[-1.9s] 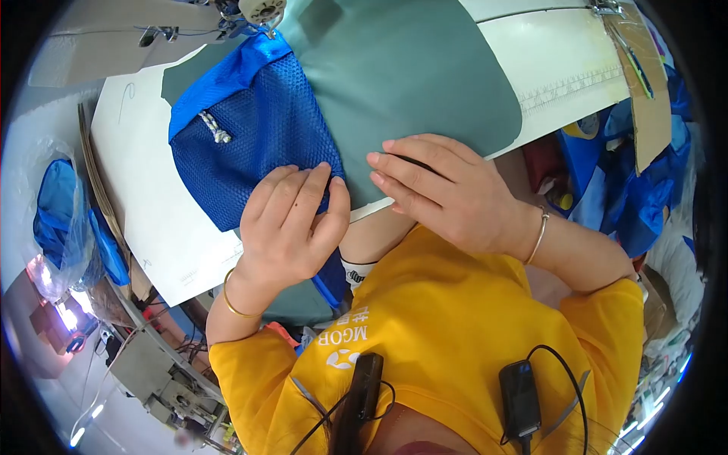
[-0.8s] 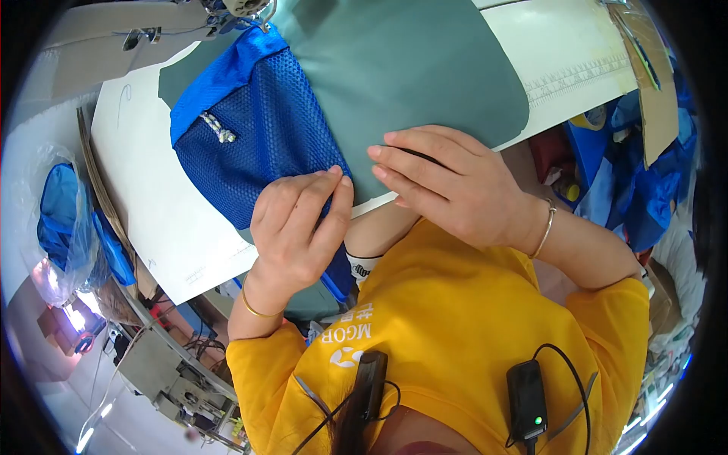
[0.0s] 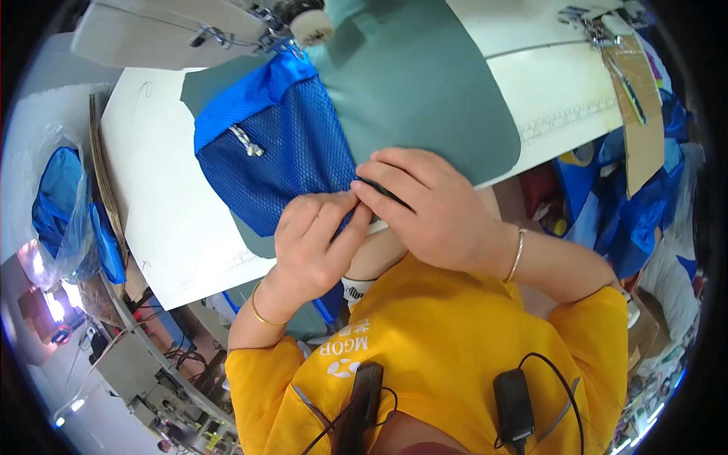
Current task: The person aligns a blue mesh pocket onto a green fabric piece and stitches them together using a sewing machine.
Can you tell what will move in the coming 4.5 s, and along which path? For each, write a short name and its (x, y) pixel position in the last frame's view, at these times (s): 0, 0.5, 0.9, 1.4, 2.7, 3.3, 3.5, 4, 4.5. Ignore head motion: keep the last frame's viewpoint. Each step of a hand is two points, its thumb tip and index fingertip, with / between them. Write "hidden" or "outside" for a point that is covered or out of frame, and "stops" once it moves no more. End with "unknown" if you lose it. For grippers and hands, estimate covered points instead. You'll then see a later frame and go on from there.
blue mesh drawstring pocket: (276, 146) (273, 151) (273, 150) (268, 155) (259, 133) (248, 124) (246, 115) (237, 100) (243, 101)
green fabric panel: (370, 108) (362, 105) (353, 108) (340, 106) (334, 89) (328, 82) (325, 72) (318, 63) (325, 65)
left hand: (353, 225)/(357, 204) (327, 121)/(323, 84) (328, 132)/(312, 90) (333, 136)/(313, 91) (322, 114)/(302, 73) (331, 131)/(314, 87) (323, 117)/(309, 77) (317, 146)/(295, 114) (309, 148)/(307, 114)
right hand: (389, 221)/(365, 185) (391, 216)/(366, 184) (386, 217)/(364, 182) (382, 217)/(362, 181) (371, 194)/(351, 147) (366, 184)/(346, 137) (360, 170)/(339, 123) (345, 151)/(324, 102) (344, 151)/(325, 101)

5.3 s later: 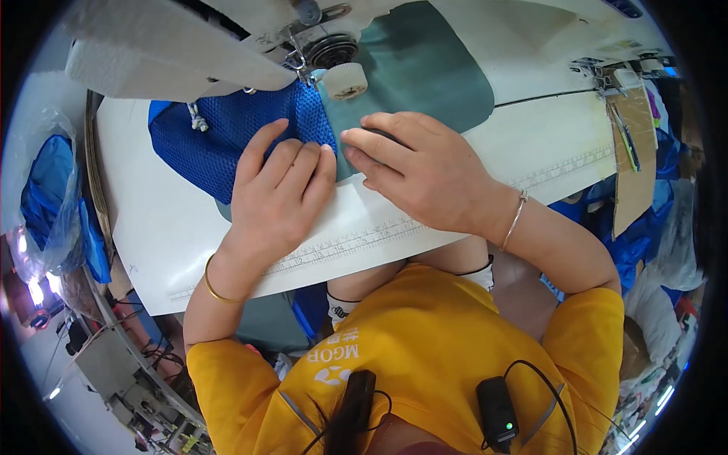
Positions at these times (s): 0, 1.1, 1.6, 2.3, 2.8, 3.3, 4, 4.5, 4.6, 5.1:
blue mesh drawstring pocket: (237, 127) (236, 121) (287, 90) (280, 94) (227, 121) (219, 120) (223, 98) (227, 103) stops
green fabric panel: (344, 114) (332, 94) (361, 53) (346, 51) (327, 117) (323, 101) (327, 99) (329, 96) (327, 95) (326, 106)
left hand: (317, 177)/(325, 151) (316, 154)/(319, 129) (310, 131)/(325, 111) (312, 132)/(318, 116) (302, 133)/(308, 117) (295, 150)/(303, 126) (280, 123)/(282, 111) stops
right hand: (375, 176)/(361, 154) (364, 146)/(352, 132) (368, 136)/(365, 131) (359, 146)/(361, 140) (360, 139)/(364, 131) (355, 138)/(349, 121) (360, 153)/(353, 135) (359, 157)/(350, 136) (358, 144)/(351, 119) (356, 130)/(346, 91)

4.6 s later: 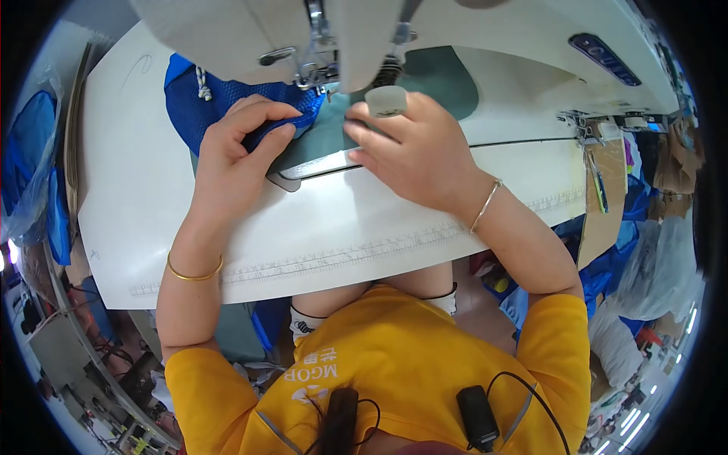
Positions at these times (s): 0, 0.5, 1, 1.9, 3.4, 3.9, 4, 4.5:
blue mesh drawstring pocket: (235, 96) (238, 99) (236, 101) (233, 93) (234, 113) (227, 102) (224, 99) (224, 96)
green fabric panel: (336, 109) (333, 119) (337, 114) (339, 108) (339, 102) (332, 91) (331, 88) (327, 89)
left hand: (289, 131)/(294, 120) (286, 131)/(290, 120) (297, 147)/(305, 130) (296, 127)/(306, 112) (315, 154)/(325, 136) (311, 132)/(318, 121) stops
right hand: (357, 162)/(355, 137) (357, 149)/(355, 109) (361, 163)/(359, 143) (367, 153)/(358, 145) (356, 151)/(349, 135) (348, 140)/(339, 113) stops

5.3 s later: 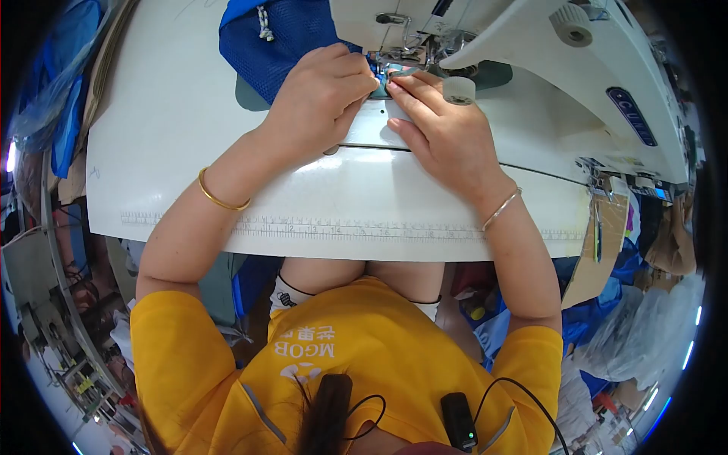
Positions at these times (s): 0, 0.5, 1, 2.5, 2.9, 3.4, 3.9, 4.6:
blue mesh drawstring pocket: (290, 43) (287, 44) (293, 108) (328, 156) (336, 157) (334, 158) (315, 157) (313, 151)
green fabric panel: (389, 71) (394, 83) (304, 98) (284, 113) (257, 68) (257, 68) (280, 58) (296, 61)
left hand: (362, 97)/(368, 90) (365, 98)/(357, 85) (326, 93)/(335, 58) (355, 73)/(352, 62) (373, 87)/(357, 74) (363, 85)/(352, 75) (369, 138)/(387, 109) (369, 151)/(386, 107)
right hand: (392, 122)/(393, 94) (423, 108)/(433, 78) (406, 132)/(405, 111) (378, 105)/(386, 117) (381, 97)/(387, 118) (371, 107)/(386, 134) (372, 178)/(377, 194) (410, 134)/(409, 100)

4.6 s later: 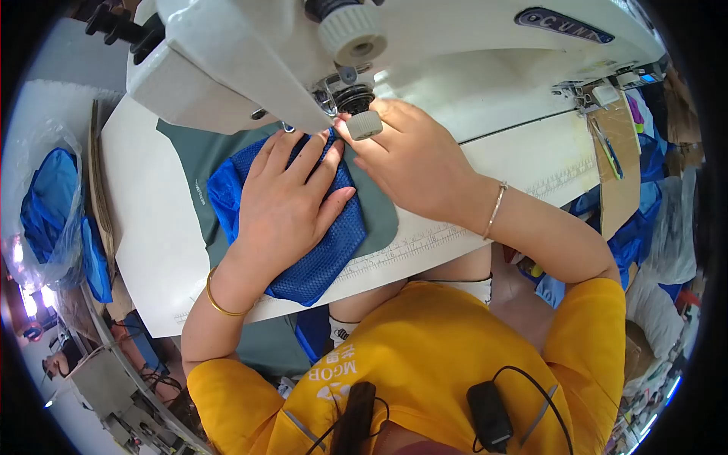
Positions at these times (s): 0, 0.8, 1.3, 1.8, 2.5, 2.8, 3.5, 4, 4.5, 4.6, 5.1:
blue mesh drawstring pocket: (293, 216) (295, 215) (287, 214) (283, 207) (276, 197) (270, 173) (274, 174) stops
green fabric panel: (239, 154) (257, 167) (263, 191) (260, 186) (278, 183) (306, 179) stops
left hand: (342, 192)/(337, 147) (348, 196)/(339, 141) (342, 198)/(326, 147) (331, 193)/(320, 140) (315, 258)/(333, 227) (281, 199)/(308, 168) (288, 210)/(296, 186) (279, 216)/(289, 188) (294, 221)/(306, 197) (301, 222)/(309, 196) (293, 216)/(299, 197)
right hand: (368, 161)/(353, 130) (352, 155)/(343, 120) (351, 159)/(352, 135) (343, 155)/(348, 133) (386, 250)/(370, 222) (382, 250)/(369, 222) (384, 249)/(368, 222) (385, 250)/(370, 221) (347, 214)/(326, 189) (346, 210)/(330, 191) (334, 208)/(322, 191)

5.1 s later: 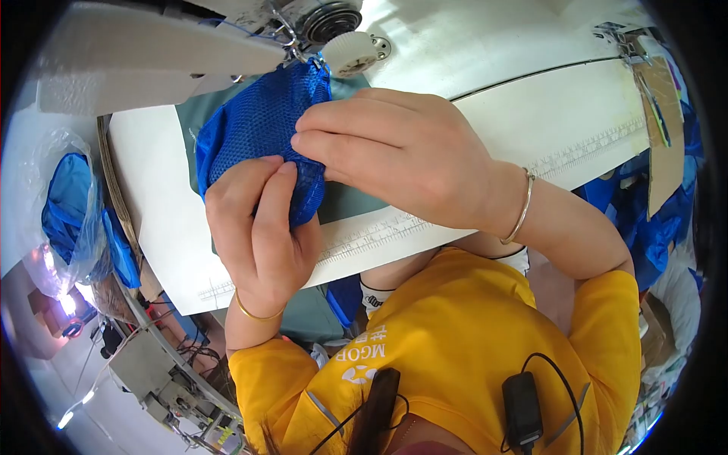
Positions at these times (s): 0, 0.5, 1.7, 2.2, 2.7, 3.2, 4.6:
blue mesh drawstring pocket: (264, 139) (267, 134) (268, 131) (279, 147) (284, 157) (287, 157) (278, 154)
green fabric panel: (298, 139) (298, 139) (336, 139) (337, 141) (321, 149) (321, 147) (294, 141)
left hand: (293, 184)/(289, 162) (319, 179)/(305, 157) (316, 179)/(316, 155) (346, 210)/(351, 187) (361, 215)/(361, 191) (373, 213)/(376, 191) (365, 210)/(363, 176)
right hand: (338, 171)/(318, 151) (345, 170)/(324, 144) (403, 235)/(382, 194) (411, 231)/(401, 199) (411, 233)/(403, 202) (414, 234)/(405, 202) (414, 208)/(382, 174)

